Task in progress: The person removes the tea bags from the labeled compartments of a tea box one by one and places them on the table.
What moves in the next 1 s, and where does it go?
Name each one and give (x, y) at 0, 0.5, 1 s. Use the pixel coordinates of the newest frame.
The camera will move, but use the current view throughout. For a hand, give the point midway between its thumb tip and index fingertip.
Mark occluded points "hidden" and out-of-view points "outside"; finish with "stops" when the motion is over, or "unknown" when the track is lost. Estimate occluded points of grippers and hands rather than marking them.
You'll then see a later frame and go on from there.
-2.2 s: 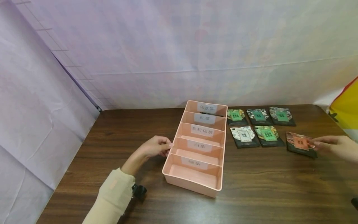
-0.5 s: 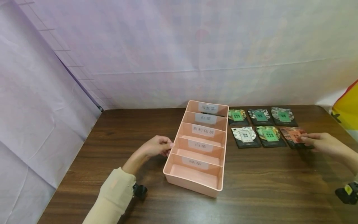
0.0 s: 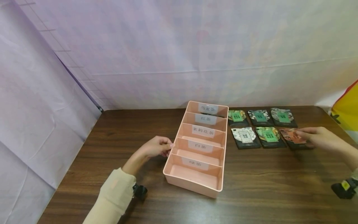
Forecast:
right hand: (298, 130) (281, 120) (256, 115)

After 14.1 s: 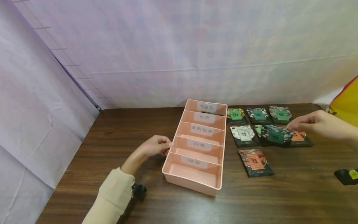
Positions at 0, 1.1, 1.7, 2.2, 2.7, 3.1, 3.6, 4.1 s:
teal and white patterned tea bag: (276, 136) (287, 163) (284, 160) stops
right hand: (291, 125) (293, 147) (288, 144) (288, 143) (283, 136) (272, 128) (255, 121) (236, 116)

